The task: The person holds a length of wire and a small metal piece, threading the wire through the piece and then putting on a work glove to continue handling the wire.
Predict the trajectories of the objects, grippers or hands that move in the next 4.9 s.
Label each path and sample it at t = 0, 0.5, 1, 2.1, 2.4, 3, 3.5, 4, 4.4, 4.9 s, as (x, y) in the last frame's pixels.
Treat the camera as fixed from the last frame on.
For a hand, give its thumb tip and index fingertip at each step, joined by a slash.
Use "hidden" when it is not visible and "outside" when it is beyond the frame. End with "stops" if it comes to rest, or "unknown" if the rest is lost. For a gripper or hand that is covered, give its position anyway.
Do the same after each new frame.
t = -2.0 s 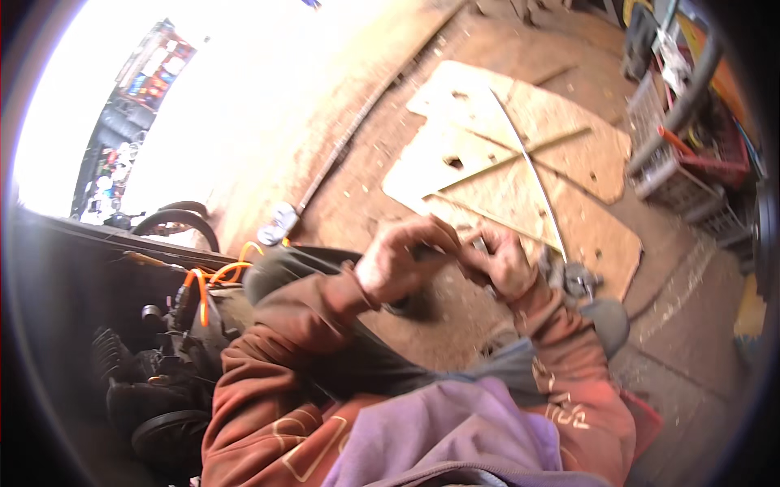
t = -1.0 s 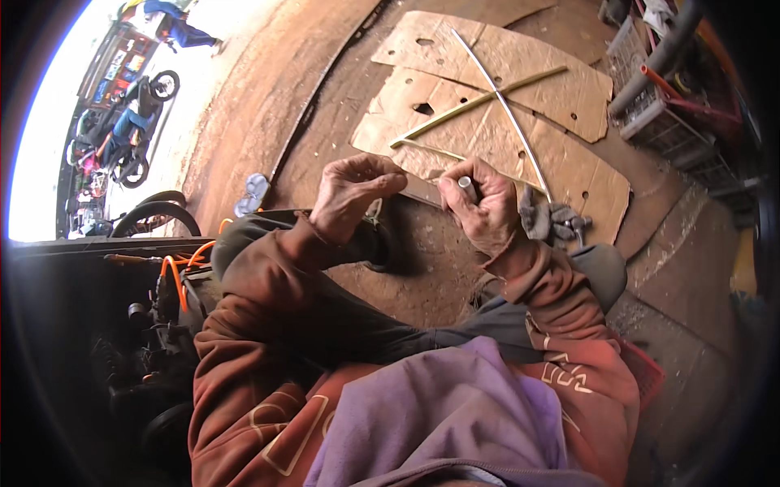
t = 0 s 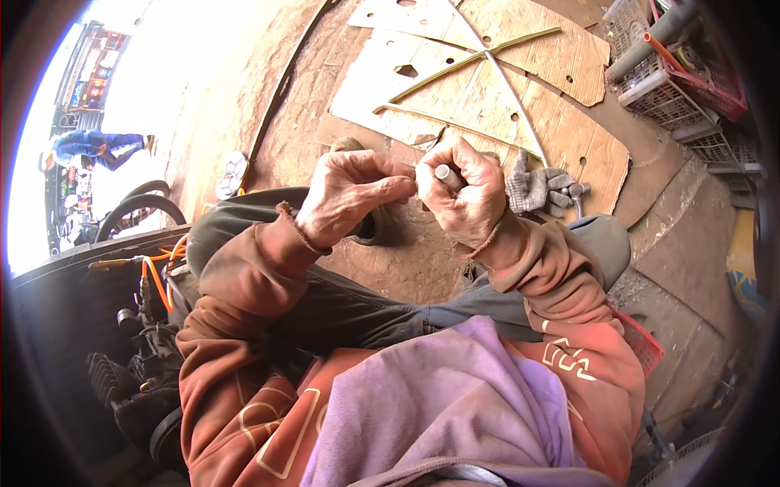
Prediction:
small white thread spool: (447, 177) (447, 177) (447, 176) (444, 175) (454, 157) (442, 166) (438, 176) (430, 181) (451, 144) (446, 130)
length of thin white wire or string: (414, 168) (412, 166) (409, 164) (407, 165) (417, 168) (411, 166) (406, 165) (400, 165) (372, 160) (356, 167)
left hand: (405, 182)/(404, 187) (409, 187)/(409, 184) (409, 187)/(410, 182) (412, 193)/(413, 184) (411, 181)/(410, 169) (406, 181)/(401, 173) (390, 177)/(391, 173) (368, 153)/(368, 164) (304, 113)/(304, 126) (233, 102)/(236, 106)
right hand: (425, 175)/(431, 172) (425, 174)/(430, 172) (423, 172)/(430, 174) (420, 167)/(423, 170) (428, 158)/(431, 159) (418, 168)/(415, 174) (412, 182)/(411, 186) (403, 191)/(406, 192) (428, 153)/(423, 155) (450, 137)/(443, 133)

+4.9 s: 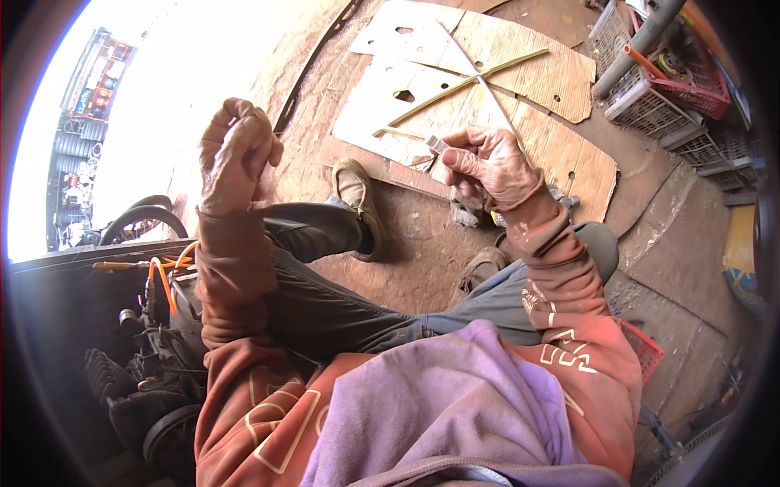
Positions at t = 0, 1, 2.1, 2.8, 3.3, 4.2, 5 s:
small white thread spool: (439, 146) (624, 199) (688, 221) (552, 160) (614, 325) outside (438, 231)
length of thin white wire or string: (360, 178) hidden hidden (506, 167) (441, 268) (303, 333) hidden
left hand: (253, 115)/(255, 120) (201, 76)/(206, 76) (161, 53)/(173, 49) (485, 181)/(486, 184) (234, 260)/(234, 258) (229, 268)/(256, 251) (292, 117)/(313, 113)
right hand: (442, 152)/(436, 149) (633, 198)/(622, 201) (701, 219)/(697, 222) (585, 129)/(585, 123) (682, 308)/(660, 260) outside (446, 224)/(447, 219)

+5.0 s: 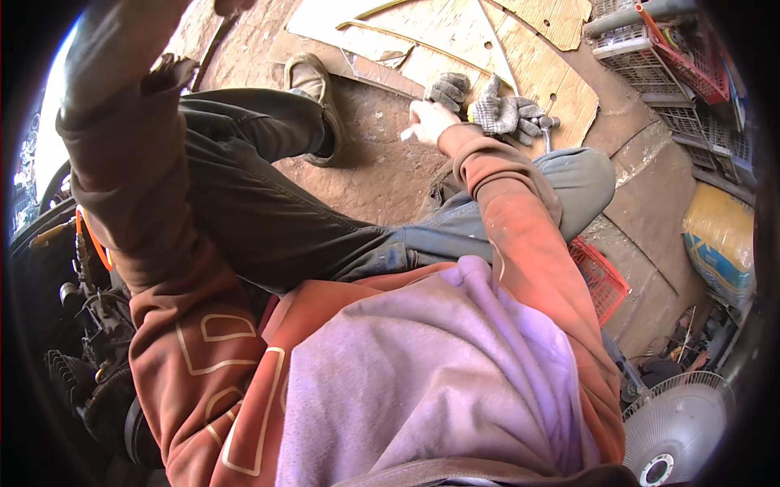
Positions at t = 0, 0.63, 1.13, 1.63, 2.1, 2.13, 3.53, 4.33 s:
small white thread spool: (408, 133) (424, 97) (439, 65) stops
length of thin white wire or string: hidden hidden (463, 141) (433, 123) (468, 127) (470, 125) (479, 111) (452, 103)
right hand: (416, 126)/(417, 121) (341, 3)/outside (532, 128)/(522, 120) (621, 210)/(621, 212) (637, 215)/(631, 207) (635, 215)/(629, 209) (606, 207)/(608, 205) (600, 224)/(603, 223)

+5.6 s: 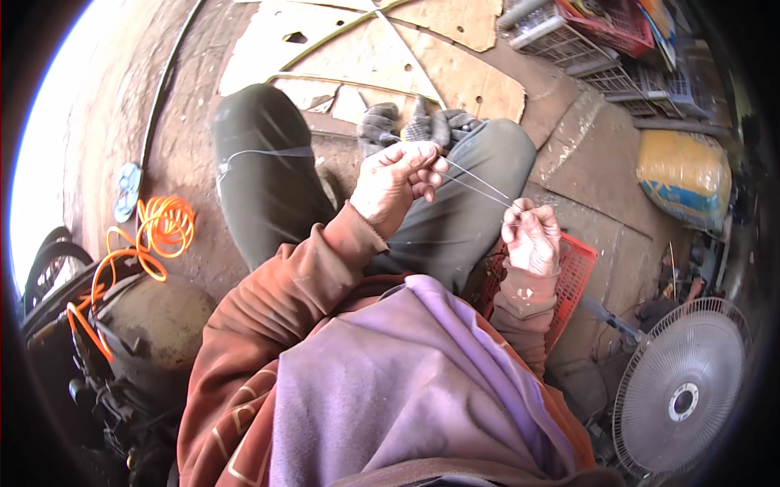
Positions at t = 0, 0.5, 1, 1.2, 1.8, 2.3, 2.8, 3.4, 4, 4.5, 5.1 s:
length of thin white wire or string: (457, 174) (401, 175) (308, 163) (490, 206) (334, 177) (333, 176) (328, 191) (346, 180) (372, 181) (376, 166) (386, 184)
left hand: (424, 149)/(435, 152) (389, 229)/(395, 226) (491, 204)/(483, 190) (488, 202)/(482, 205) (494, 200)/(493, 210) (498, 206)/(494, 216) (195, 181)/(193, 182) (189, 178)/(185, 173) (227, 198)/(225, 197) (241, 196)/(234, 180) (240, 190)/(235, 187)
right hand: (529, 217)/(531, 218) (538, 212)/(541, 216) (519, 216)/(521, 218) (515, 219)/(517, 221) (524, 196)/(515, 177) (522, 200)/(511, 187) (545, 181)/(534, 182) (568, 182)/(562, 188) (576, 190)/(570, 195) (569, 188)/(564, 192) (567, 186)/(561, 189)

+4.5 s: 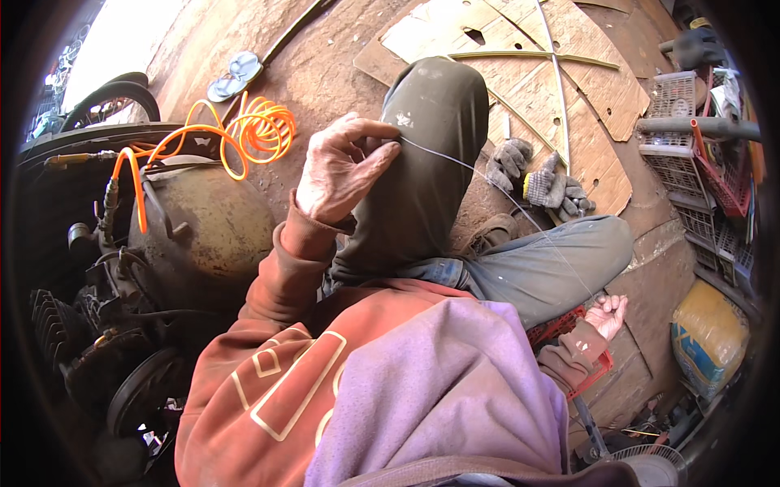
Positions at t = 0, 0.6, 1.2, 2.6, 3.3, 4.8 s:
length of thin white wire or string: (509, 197) (509, 217) (491, 208) (508, 225) (521, 227) (488, 209)
left hand: (392, 153)/(394, 133) (395, 147)/(392, 141) (376, 150)/(375, 151) (417, 176)/(416, 170) (314, 144)/(319, 134) (342, 152)/(343, 145)
right hand: (627, 299)/(622, 300) (627, 297)/(621, 297) (625, 298)/(621, 296) (628, 309)/(624, 305) (634, 297)/(635, 292) (637, 317)/(638, 311)

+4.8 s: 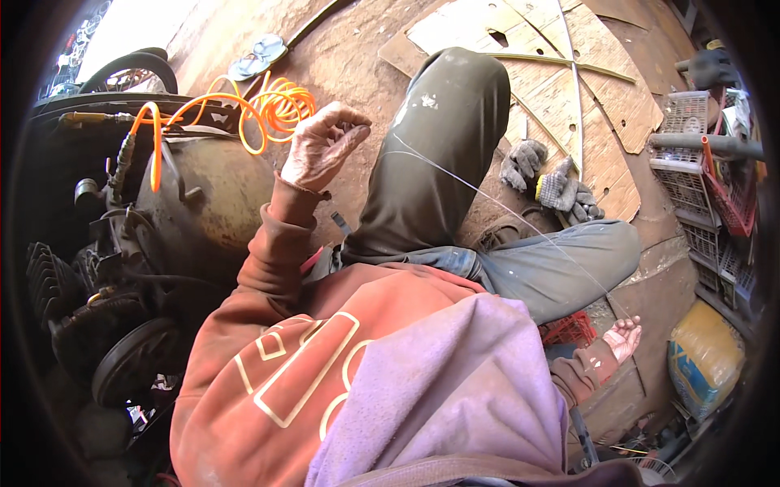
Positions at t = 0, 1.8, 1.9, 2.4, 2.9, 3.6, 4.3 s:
left hand: (365, 133)/(367, 126) (330, 151)/(355, 99) (333, 156)/(359, 95) (353, 162)/(369, 93) (371, 153)/(368, 87) (373, 155)/(364, 82) (335, 138)/(359, 94)
right hand: (637, 329)/(639, 324) (636, 318)/(637, 314) stops

